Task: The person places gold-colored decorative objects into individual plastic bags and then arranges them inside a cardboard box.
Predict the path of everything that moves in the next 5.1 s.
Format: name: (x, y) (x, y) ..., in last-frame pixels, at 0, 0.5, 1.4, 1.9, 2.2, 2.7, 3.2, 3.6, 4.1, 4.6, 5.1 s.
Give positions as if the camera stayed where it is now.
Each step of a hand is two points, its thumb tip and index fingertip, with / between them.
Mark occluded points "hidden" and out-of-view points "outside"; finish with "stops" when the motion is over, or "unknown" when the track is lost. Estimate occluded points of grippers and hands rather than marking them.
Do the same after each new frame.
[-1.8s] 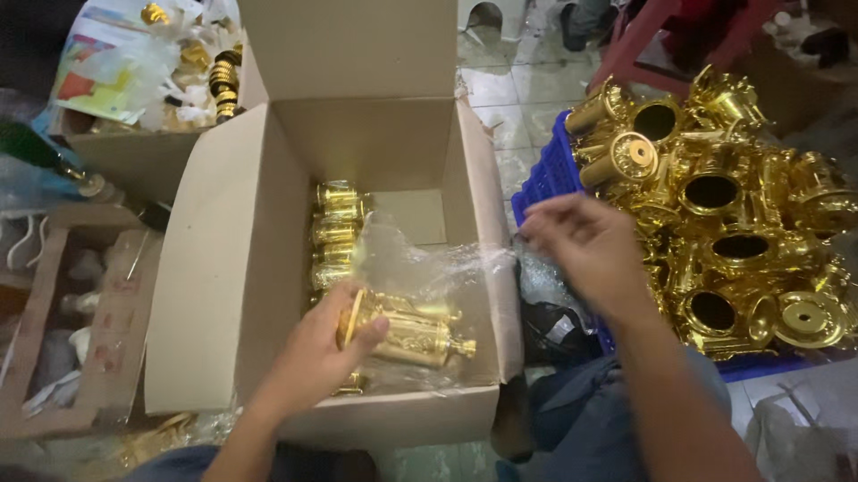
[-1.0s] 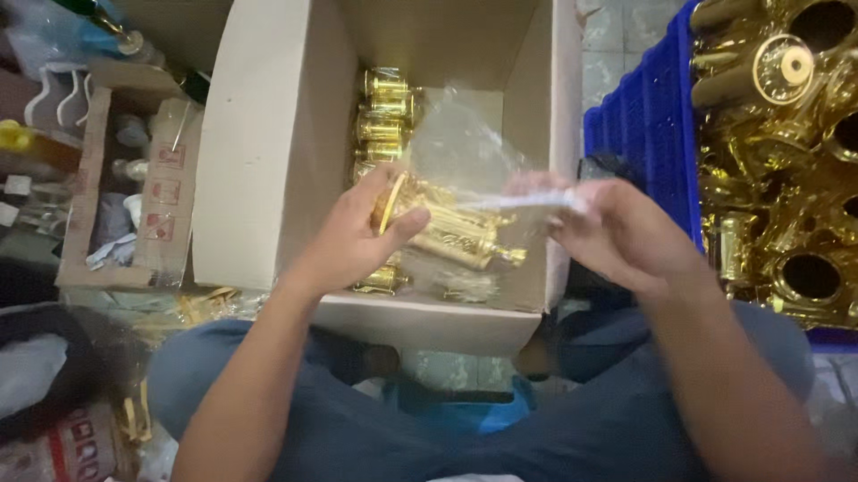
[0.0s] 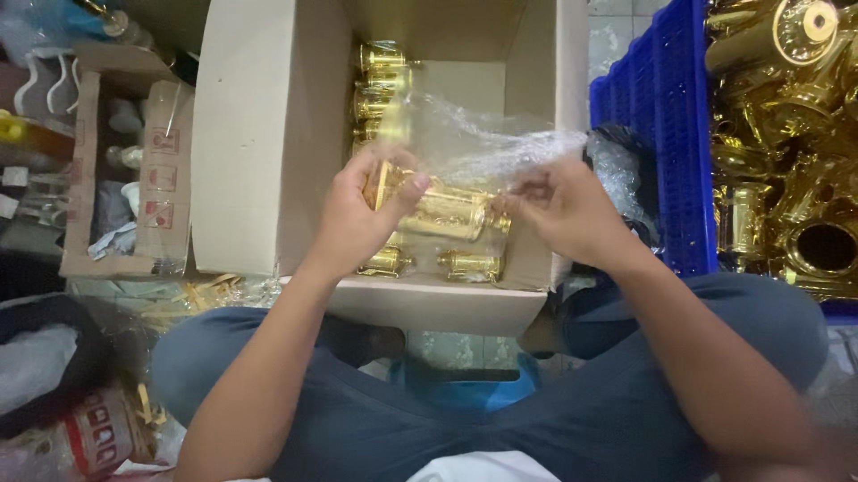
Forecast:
gold cylindrical ornament with finial: (440, 209) (438, 231) (427, 253) (450, 250) (445, 238) (455, 236) (454, 228) (475, 233) (497, 255) (512, 258) (491, 251)
clear plastic bag: (469, 167) (433, 168) (445, 213) (461, 206) (456, 208) (458, 209) (459, 204) (473, 213) (480, 224) (505, 243) (485, 242)
left hand: (429, 174)/(414, 160) (417, 165)/(399, 168) (425, 185)/(417, 191) (433, 189)/(423, 183) (436, 194)/(426, 182) (442, 196)/(433, 182) (441, 198)/(433, 193) (456, 210)/(444, 201) (376, 164)/(461, 186) (444, 247)/(443, 221) (449, 246)/(409, 249)
right hand: (499, 201)/(504, 186) (486, 193)/(481, 164) (542, 188)/(553, 202) (529, 174)/(499, 157) (529, 170)/(524, 168) (546, 162)/(506, 160) (526, 172)/(535, 173) (527, 163)/(531, 191) (554, 165)/(552, 183) (530, 170)/(550, 181) (512, 183)/(531, 188)

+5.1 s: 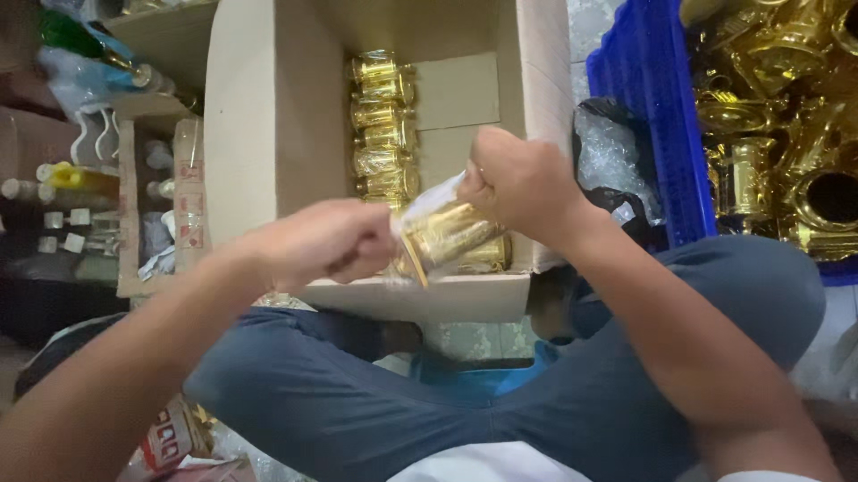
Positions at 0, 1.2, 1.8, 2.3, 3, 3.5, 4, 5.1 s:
gold cylindrical ornament with finial: (449, 236) (425, 280) (418, 278) (429, 246) (432, 222) (429, 215) (427, 207) (431, 215)
clear plastic bag: (442, 228) (427, 268) (421, 271) (429, 230) (430, 211) (429, 205) (425, 198) (430, 204)
left hand: (396, 234)/(356, 240) (429, 201)/(438, 265) (424, 244)/(428, 270) (422, 204)/(428, 234) (427, 193)/(430, 190) (427, 192)/(433, 185) (414, 186)/(420, 175) (425, 190)/(431, 203)
right hand: (474, 168)/(493, 171) (424, 231)/(444, 224) (420, 232)/(431, 234) (441, 206)/(447, 183) (431, 196)/(446, 195) (435, 191)/(441, 174) (440, 185)/(432, 184) (423, 200)/(432, 196)

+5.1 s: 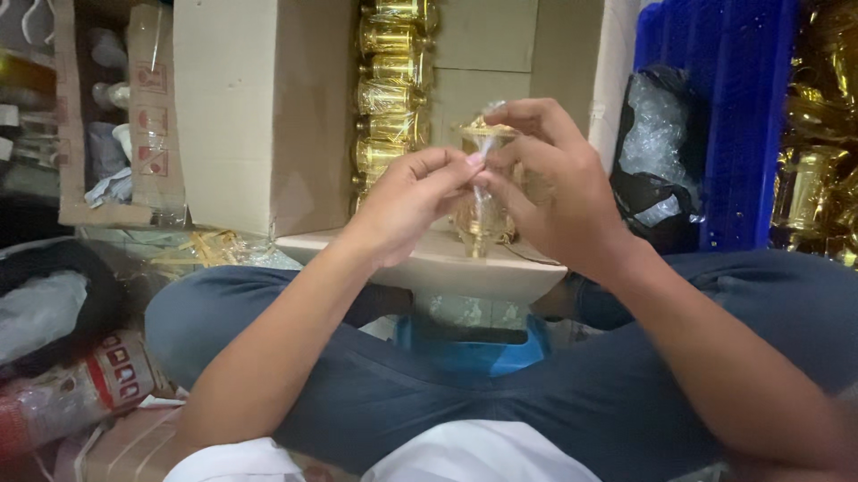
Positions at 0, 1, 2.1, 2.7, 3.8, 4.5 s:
gold cylindrical ornament with finial: (483, 194) (467, 204) (501, 191) (500, 190) (487, 163) (501, 163)
clear plastic bag: (483, 181) (477, 184) (495, 181) (495, 177) (480, 151) (494, 147)
left hand: (478, 160)/(482, 178) (491, 160)/(459, 174) (462, 161)/(449, 183) (467, 154)/(451, 158) (472, 174)/(435, 112) (491, 201)/(460, 110)
right hand: (478, 175)/(492, 172) (516, 173)/(528, 178) (515, 151)/(533, 162) (509, 145)/(518, 151) (536, 167)/(540, 110) (514, 227)/(511, 115)

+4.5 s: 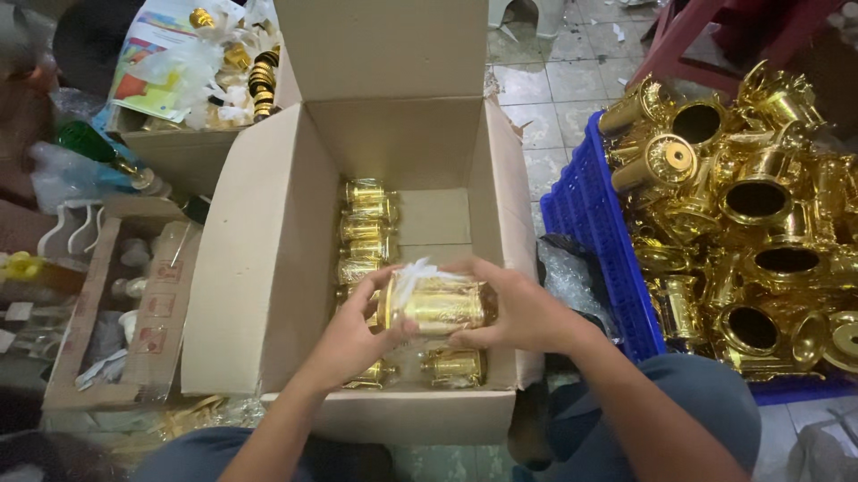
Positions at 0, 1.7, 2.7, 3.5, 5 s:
gold cylindrical ornament with finial: (436, 305) (439, 249) (454, 269) (451, 284) (452, 283)
clear plastic bag: (429, 295) (440, 249) (454, 264) (449, 279) (450, 279)
left hand: (428, 330)/(406, 274) (429, 244)/(398, 226) (439, 275)/(424, 267) (441, 288)/(425, 277) (445, 284)/(423, 280)
right hand: (451, 350)/(439, 273) (532, 251)/(544, 220) (515, 269)/(509, 230) (505, 268)/(497, 231) (492, 271)/(484, 235)

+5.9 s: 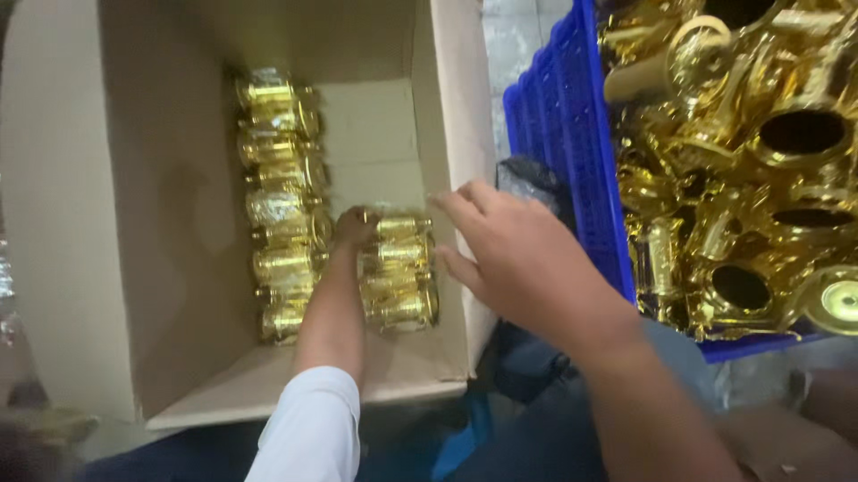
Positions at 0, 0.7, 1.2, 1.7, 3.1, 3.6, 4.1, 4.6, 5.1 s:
gold ornament with wide round base: hidden outside outside outside outside outside (661, 222) (308, 353) (334, 343)
left hand: (379, 212)/(362, 208) (388, 207)/(359, 205) (357, 208)/(348, 190) (255, 316)/(255, 271) (230, 361)/(219, 314) (231, 357)/(220, 314) (234, 360)/(230, 308) outside/(309, 345) (355, 450)/(309, 332)
right hand: (437, 252)/(430, 199) (435, 252)/(433, 207) (433, 250)/(437, 217) (458, 243)/(448, 194) outside outside unknown

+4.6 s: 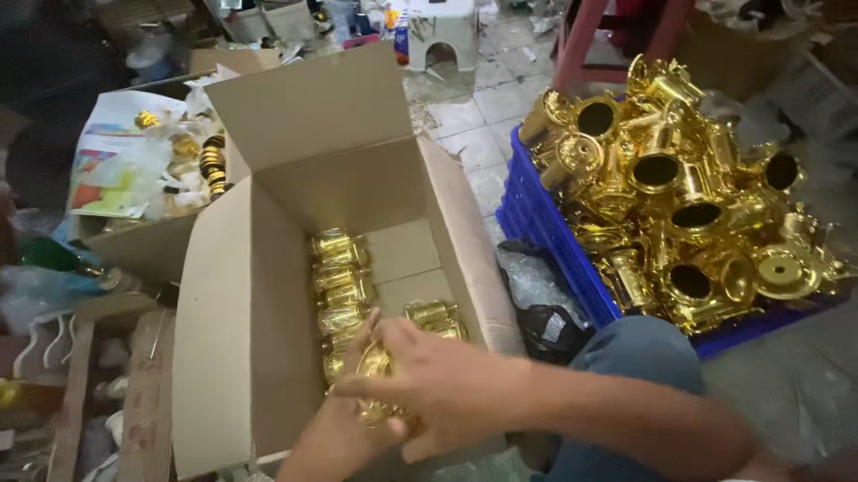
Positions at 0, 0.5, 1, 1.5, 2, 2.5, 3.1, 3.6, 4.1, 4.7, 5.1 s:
gold ornament with wide round base: (375, 375) (393, 387) (338, 378) (345, 374) (377, 404) (415, 412) (385, 359) (483, 263) (433, 321) (424, 322) (403, 339)
crumpled clear plastic bag: hidden hidden hidden (534, 277) (534, 268) (430, 311) (371, 288) (360, 320) (363, 370) (337, 368) (333, 342)
left hand: (394, 427)/(377, 316) (413, 399)/(375, 344) (367, 384)/(341, 346) (363, 379)/(328, 330) (372, 416)/(376, 348) (396, 422)/(417, 353) (379, 365)/(374, 334) (341, 345)/(333, 345) (353, 375)/(355, 325) (339, 377)/(332, 317) (345, 376)/(318, 316)
right hand: (413, 452)/(340, 393) (406, 428)/(349, 370) unknown

